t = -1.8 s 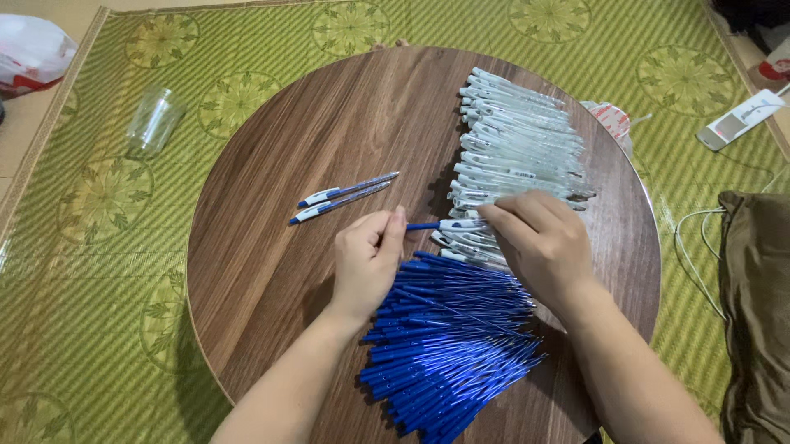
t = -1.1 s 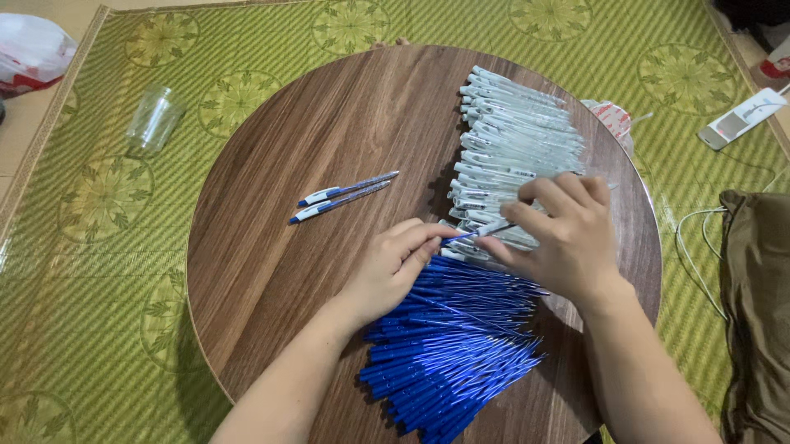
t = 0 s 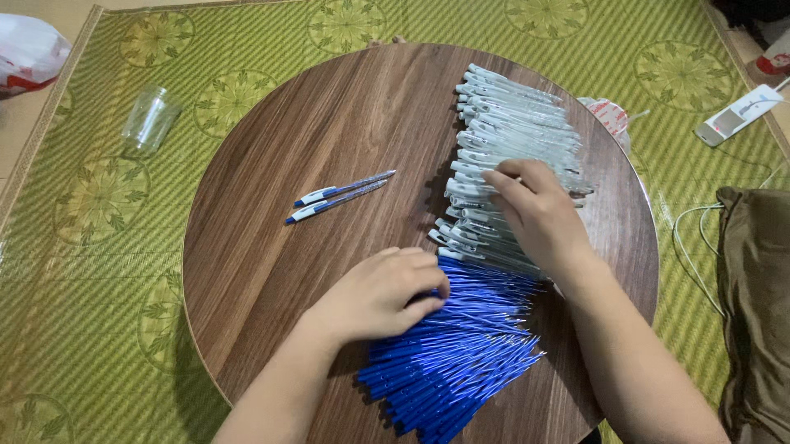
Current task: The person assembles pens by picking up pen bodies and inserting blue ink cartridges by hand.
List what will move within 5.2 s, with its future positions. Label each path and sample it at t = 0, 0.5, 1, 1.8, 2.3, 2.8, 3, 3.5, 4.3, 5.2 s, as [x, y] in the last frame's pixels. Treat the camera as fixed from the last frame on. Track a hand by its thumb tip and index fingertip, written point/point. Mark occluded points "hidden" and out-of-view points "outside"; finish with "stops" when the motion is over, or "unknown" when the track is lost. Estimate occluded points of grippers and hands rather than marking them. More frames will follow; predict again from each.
clear pen body with white clip: [525, 190] [519, 183] [505, 196] hidden hidden hidden hidden hidden hidden hidden
clear pen with white clip: [336, 201] [339, 200] [354, 203] [435, 241] [457, 244] [451, 235] [456, 236] [453, 235] [465, 234] [493, 230]
left hand: [442, 307]/[438, 296] [333, 219]/[315, 208] [347, 216]/[337, 214] [435, 243]/[422, 227] [417, 235]/[437, 234] [415, 220]/[412, 234] [420, 225]/[423, 233] [411, 218]/[398, 247] [433, 227]/[435, 209] [452, 257]/[455, 242]
right hand: [495, 193]/[487, 177] [511, 192]/[504, 181] [489, 201]/[484, 194] [460, 237]/[445, 227] [472, 240]/[451, 233] [457, 238]/[448, 224] [461, 237]/[451, 227] [463, 234]/[455, 230] [468, 230]/[453, 226] [469, 236]/[477, 229]

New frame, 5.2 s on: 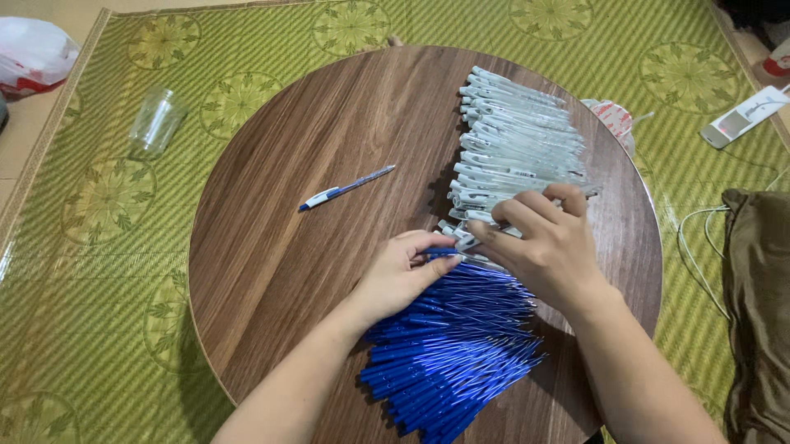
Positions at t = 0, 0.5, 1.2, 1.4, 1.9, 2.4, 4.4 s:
clear pen with white clip: [496, 232] [528, 220] [513, 189] hidden hidden hidden hidden
blue ink cartridge: [444, 250] [438, 234] [409, 214] [419, 220] [495, 212] [489, 219] hidden
left hand: [456, 259]/[459, 243] [407, 245]/[422, 236] [392, 224]/[399, 218] [401, 231]/[413, 222] [435, 238]/[444, 216] [434, 238]/[447, 214] outside/[377, 415]
right hand: [472, 238]/[481, 230] [498, 221]/[515, 204] [504, 189]/[486, 166] [487, 205]/[480, 182] [561, 190]/[546, 196] [551, 194]/[537, 203] [537, 278]/[536, 280]

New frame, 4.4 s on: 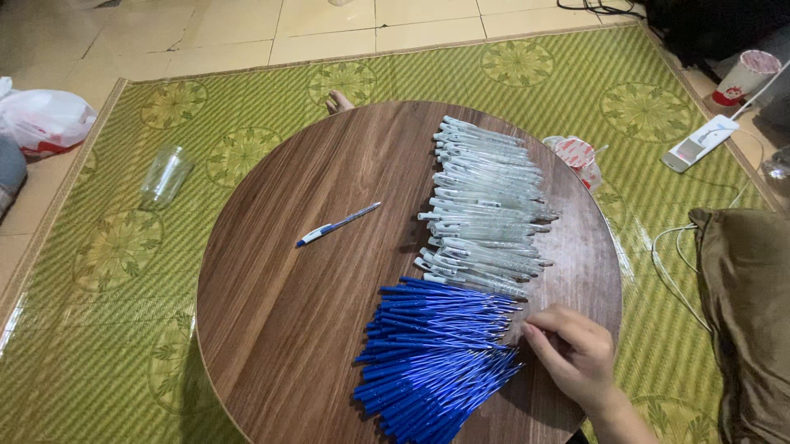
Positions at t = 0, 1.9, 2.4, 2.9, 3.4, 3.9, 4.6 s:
clear pen with white clip: [338, 224] [349, 238] [342, 243] [341, 237] [426, 254] [446, 261] [463, 263]
left hand: outside [341, 256]/[331, 246] [333, 258]/[324, 249] [335, 250]/[323, 243] [416, 262]/[413, 246] [410, 255]/[423, 254] [421, 258]/[430, 244]

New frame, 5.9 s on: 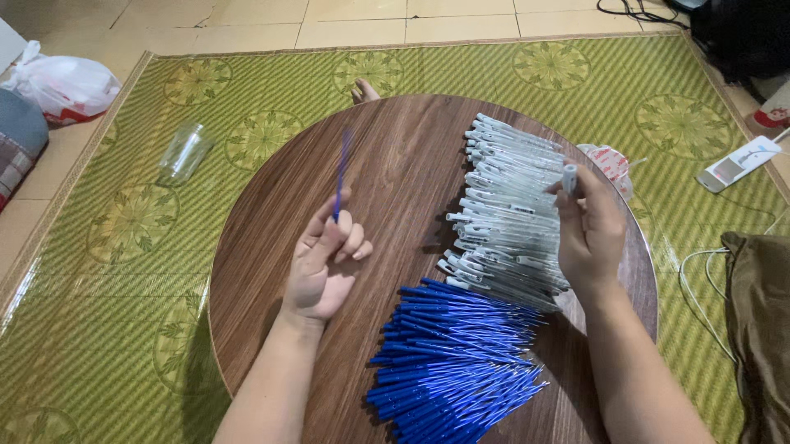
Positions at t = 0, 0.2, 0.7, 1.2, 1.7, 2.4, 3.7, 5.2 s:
clear pen with white clip: [569, 187] [568, 188] [524, 216] [512, 223] [489, 242] [468, 255] [457, 263] [310, 201]
blue ink cartridge: [341, 185] [340, 192] [414, 221] [426, 235] [429, 252] [410, 262] hidden hidden
left hand: [338, 223]/[350, 192] [337, 224]/[346, 194] [386, 235]/[401, 224] [397, 244]/[413, 236] [415, 259]/[429, 243] [423, 261]/[426, 245] [437, 274]/[440, 252] [403, 266]/[412, 262]
right hand: [562, 192]/[563, 169] [558, 194]/[568, 174] [516, 212]/[506, 207] [510, 220]/[498, 217] [488, 241]/[472, 241] [463, 258]/[456, 248] [455, 257]/[446, 247] [498, 276]/[502, 262]

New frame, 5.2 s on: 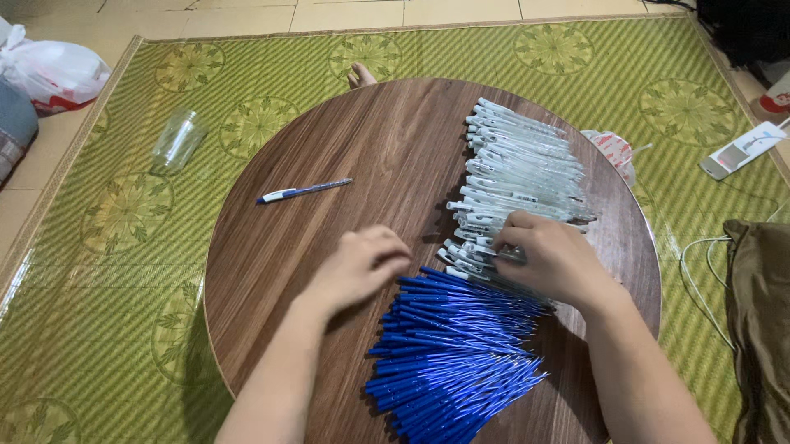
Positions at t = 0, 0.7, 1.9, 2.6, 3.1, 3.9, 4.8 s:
clear pen body with white clip: [512, 255] [515, 245] [526, 214] [494, 239] [470, 259] [471, 258] [312, 204]
blue ink cartridge: hidden [450, 281] [417, 218] [426, 240] [397, 269] hidden hidden
left hand: [401, 257]/[410, 253] [432, 282]/[427, 276] [365, 229]/[364, 225] [399, 245]/[398, 242] [439, 274]/[430, 263] [438, 271]/[432, 260] [267, 203]/[262, 207]
right hand: [497, 266]/[502, 252] [502, 240]/[496, 223] [518, 218]/[515, 208] [486, 235]/[481, 230] [465, 259]/[459, 258] [468, 258]/[462, 259] [523, 207]/[521, 188]

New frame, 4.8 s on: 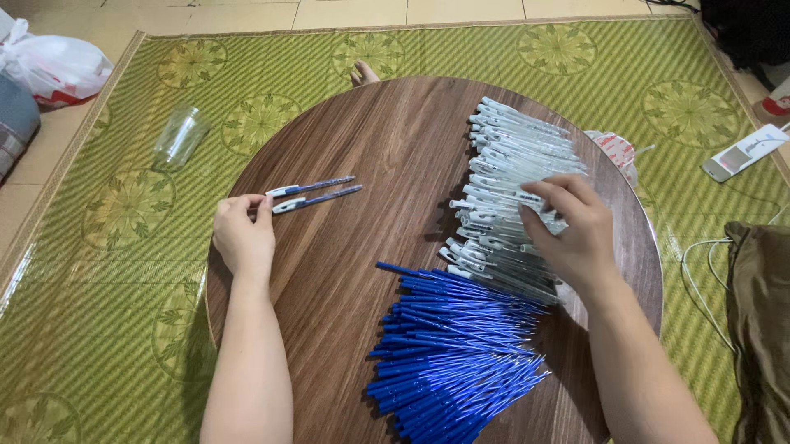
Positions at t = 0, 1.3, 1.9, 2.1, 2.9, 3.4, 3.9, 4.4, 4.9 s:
clear pen body with white clip: hidden [556, 233] [504, 248] [492, 250] [469, 255] [468, 256] [425, 225] [309, 192] [313, 191]
blue ink cartridge: hidden [420, 240] [431, 247] [434, 248] hidden hidden hidden hidden hidden
left hand: [268, 198]/[264, 203] [372, 245]/[370, 243] [389, 249]/[389, 244] [409, 249]/[408, 247] [437, 264]/[427, 256] [438, 260]/[425, 262] [370, 204]/[375, 216] [262, 191]/[258, 201] [385, 242]/[390, 238]
right hand: [525, 205]/[523, 186] [522, 228]/[528, 223] [475, 246]/[476, 245] [472, 248]/[464, 245] [462, 259]/[460, 248] [461, 260]/[457, 248] [473, 240]/[471, 211] [510, 213]/[510, 186] [517, 236]/[515, 219]

